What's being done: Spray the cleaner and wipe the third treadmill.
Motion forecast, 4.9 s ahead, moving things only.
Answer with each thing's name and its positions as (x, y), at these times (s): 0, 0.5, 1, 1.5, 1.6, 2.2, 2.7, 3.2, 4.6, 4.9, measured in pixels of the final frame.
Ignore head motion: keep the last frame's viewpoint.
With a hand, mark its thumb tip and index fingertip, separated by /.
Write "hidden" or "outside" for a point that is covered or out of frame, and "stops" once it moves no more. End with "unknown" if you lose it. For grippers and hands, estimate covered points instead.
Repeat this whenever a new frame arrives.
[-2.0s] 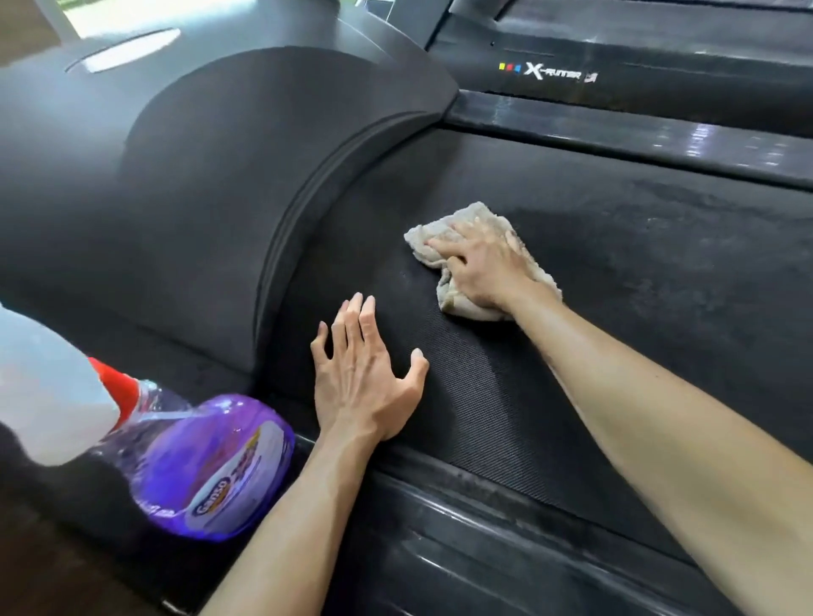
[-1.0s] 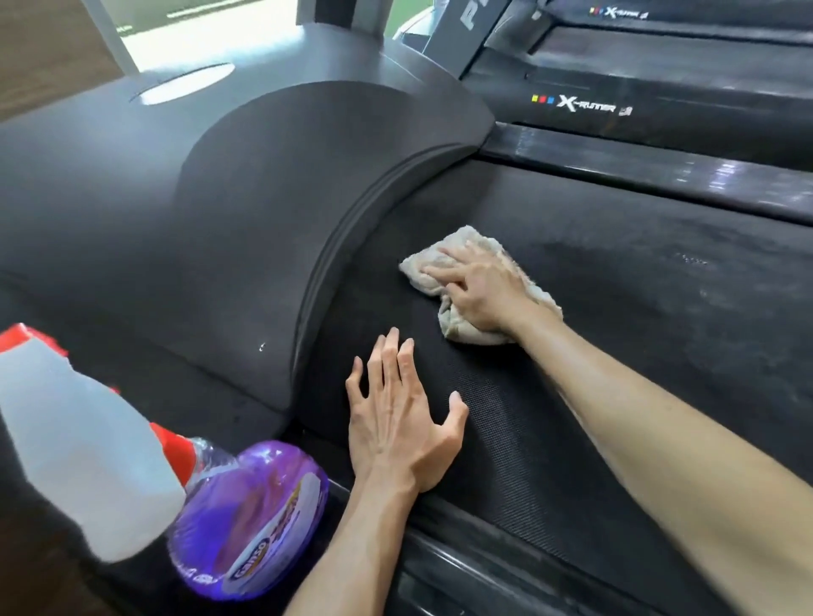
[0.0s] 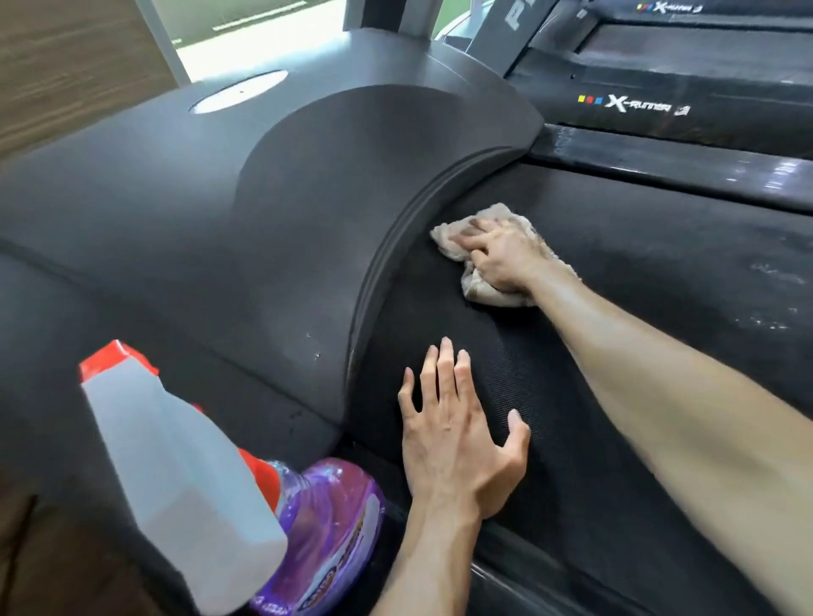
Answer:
off-white cleaning cloth: (499, 257) (499, 277) (722, 295) (732, 349) (694, 329) (713, 424) (794, 526) outside (786, 517) (731, 401)
left hand: (515, 408)/(463, 350) (516, 412)/(461, 354) (515, 411)/(461, 356) (516, 411)/(459, 355) (516, 412)/(461, 356) (516, 415)/(460, 360) (574, 440)/(538, 370) (615, 464)/(583, 386) stops
right hand: (473, 252)/(453, 250) (482, 281)/(453, 277) (695, 275)/(681, 262) (706, 326)/(673, 303) (663, 308)/(631, 287) (692, 414)/(631, 379) (756, 510)/(686, 458) (794, 570)/(707, 495) (757, 505)/(677, 452) (697, 383)/(654, 352)

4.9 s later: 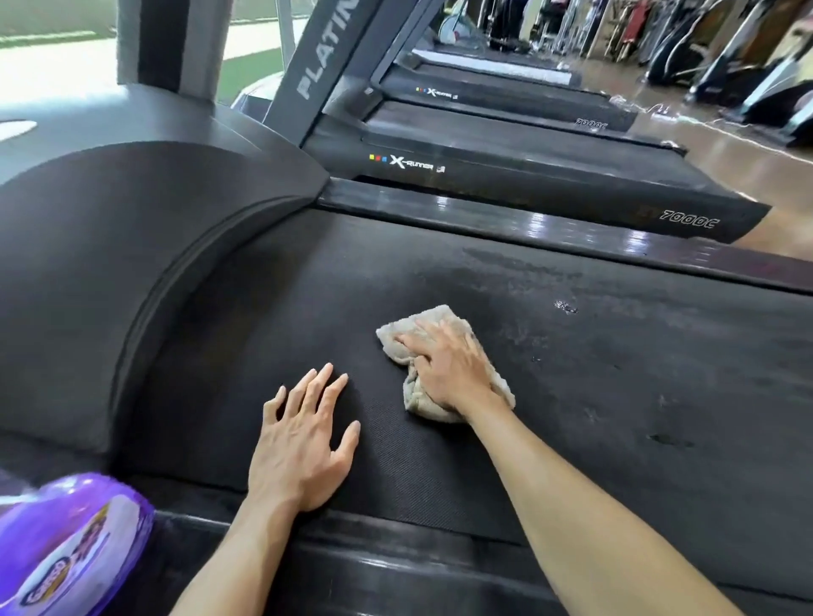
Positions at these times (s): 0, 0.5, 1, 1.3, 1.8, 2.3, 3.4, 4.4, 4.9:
off-white cleaning cloth: (441, 363) (429, 336) (452, 324) (440, 290) (424, 287) (420, 294) (409, 293) (388, 278) (402, 281)
left hand: (354, 420)/(343, 375) (351, 331)/(342, 299) (346, 328)/(337, 296) (346, 331)/(337, 302) (343, 328)/(338, 296) (346, 330)/(338, 301) (345, 327)/(337, 296) (344, 328)/(338, 297) (324, 294)/(326, 257)
right hand: (419, 355)/(397, 340) (411, 328)/(390, 314) (442, 315)/(411, 310) (419, 280)/(404, 271) (404, 278)/(391, 271) (403, 288)/(388, 285) (377, 287)/(370, 284) (358, 276)/(352, 270) (369, 269)/(365, 265)

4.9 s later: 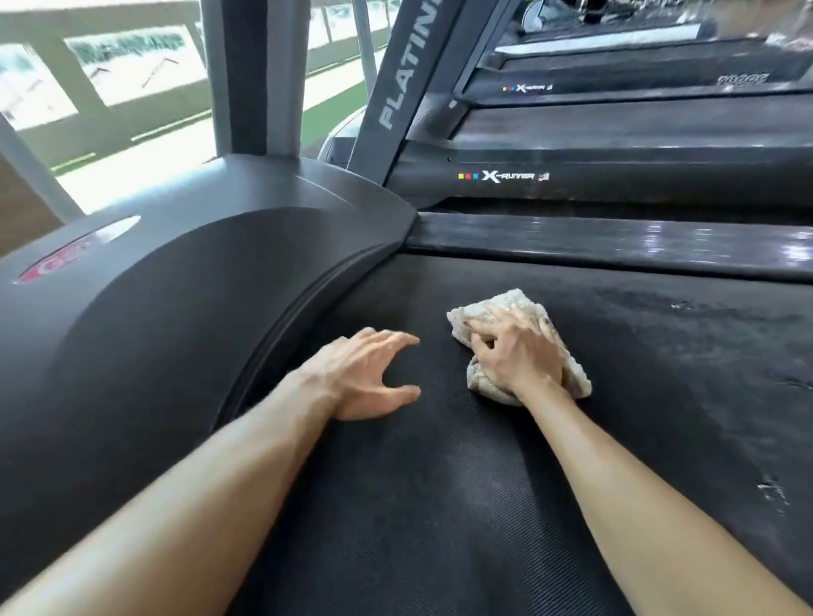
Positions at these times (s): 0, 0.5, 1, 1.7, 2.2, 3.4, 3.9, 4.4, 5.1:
off-white cleaning cloth: (516, 347) (515, 348) (516, 347) (514, 348) (444, 308) (387, 325) (384, 335) (398, 340) (476, 307)
left hand: (419, 387)/(419, 331) (306, 354)/(318, 315) (287, 338)/(303, 301) (287, 332)/(303, 295) (288, 331)/(299, 284) (274, 314)/(298, 277) (271, 317)/(300, 281) (285, 323)/(302, 281) (289, 332)/(313, 287)
right hand: (473, 335)/(466, 326) (473, 334)/(470, 324) (473, 334)/(470, 323) (472, 334)/(469, 324) (406, 299)/(406, 291) (349, 324)/(350, 317) (349, 338)/(345, 327) (367, 344)/(358, 332) (442, 297)/(443, 285)

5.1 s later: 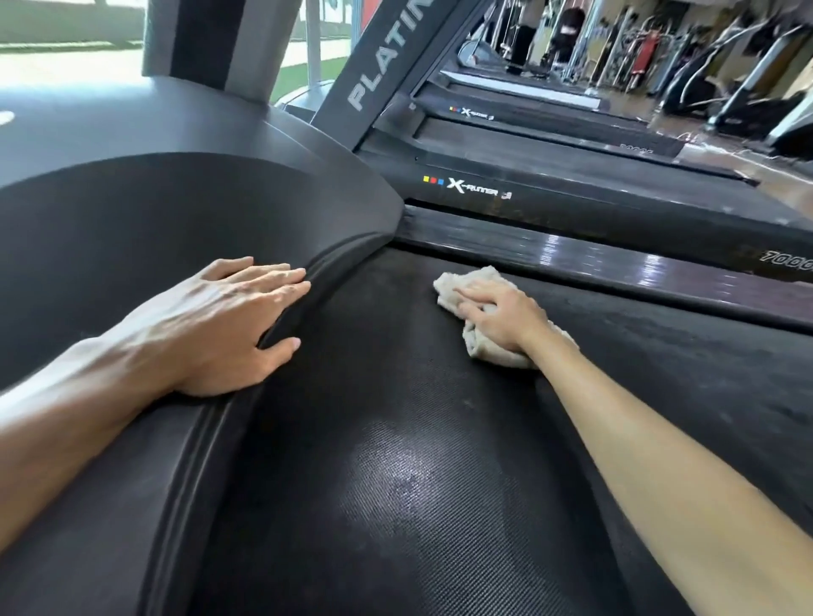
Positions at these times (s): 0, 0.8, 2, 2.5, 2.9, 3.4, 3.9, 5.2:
off-white cleaning cloth: (495, 318) (431, 285) (456, 302) (492, 311) (515, 301) (547, 307) (544, 306) (518, 304)
left hand: (301, 331)/(317, 270) (296, 320)/(296, 246) (299, 328)/(304, 257) (301, 331)/(306, 263) (328, 369)/(354, 318) (344, 382)/(371, 335) (344, 378)/(373, 329) (344, 372)/(370, 313)
right hand: (457, 302)/(453, 289) (394, 267)/(387, 268) (425, 296)/(415, 293) (457, 303)/(449, 299) (482, 282)/(470, 287) (503, 275)/(497, 280) (505, 273)/(497, 289) (479, 267)/(474, 279)

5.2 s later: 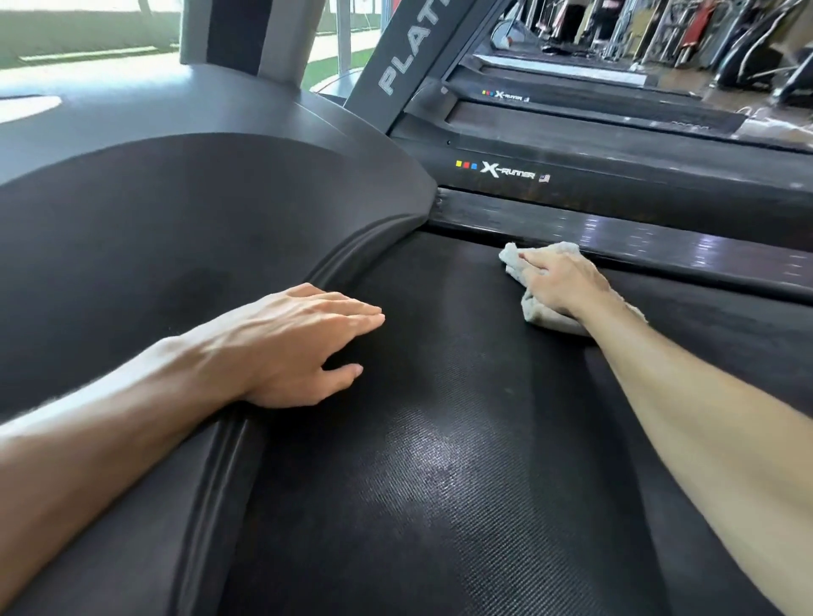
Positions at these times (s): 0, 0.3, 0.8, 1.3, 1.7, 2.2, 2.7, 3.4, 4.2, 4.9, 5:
off-white cleaning cloth: (560, 288) (531, 302) (465, 268) (519, 307) (526, 318) (570, 329) (607, 332) (668, 335) (687, 317) (777, 394) (782, 368)
left hand: (377, 354)/(403, 294) (374, 352)/(399, 289) (369, 350)/(390, 282) (383, 356)/(387, 284) (410, 342)/(420, 268) (555, 340)/(565, 278) (563, 356)/(535, 308) (574, 360)/(548, 307) (578, 361)/(548, 306) (580, 361)/(547, 310) (573, 358)/(557, 308)
right hand: (518, 248)/(511, 262) (488, 288)/(476, 284) (426, 251)/(413, 250) (477, 288)/(461, 278) (486, 304)/(468, 289) (529, 314)/(507, 312) (584, 300)/(567, 311) (636, 317)/(606, 305) (640, 281)/(625, 297) (737, 374)/(692, 345) (744, 333)/(714, 327)

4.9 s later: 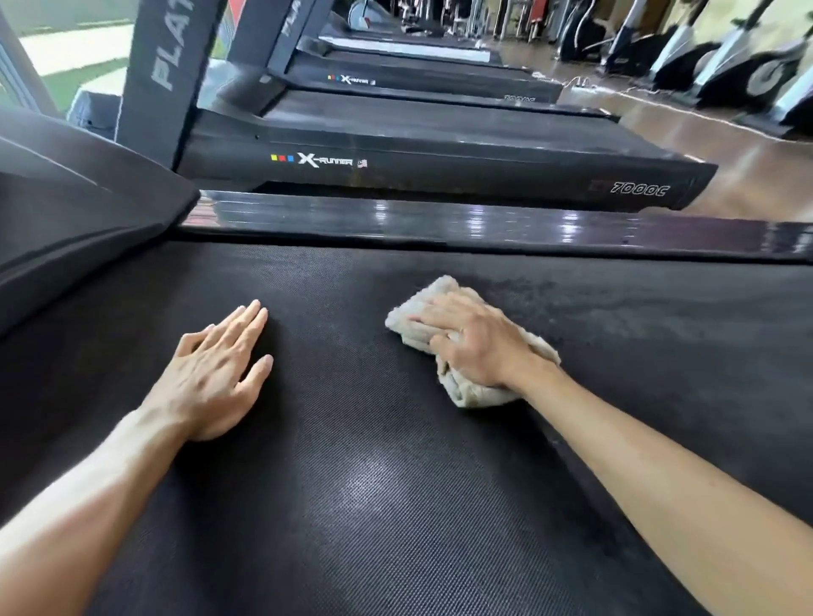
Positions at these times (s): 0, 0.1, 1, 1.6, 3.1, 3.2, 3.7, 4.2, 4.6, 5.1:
off-white cleaning cloth: (467, 343) (481, 318) outside outside outside (778, 597) (781, 596) (764, 589) outside outside
left hand: (268, 354)/(263, 307) (274, 352)/(269, 304) (437, 613)/(407, 492) outside outside/(487, 505) outside/(490, 504) outside/(490, 506) outside/(490, 505) stops
right hand: (431, 333)/(410, 313) (445, 294)/(435, 292) outside/(474, 551) outside outside/(678, 550) (720, 548)/(667, 496) (720, 549)/(665, 492) (699, 542)/(653, 489) outside/(709, 542) outside/(684, 544)

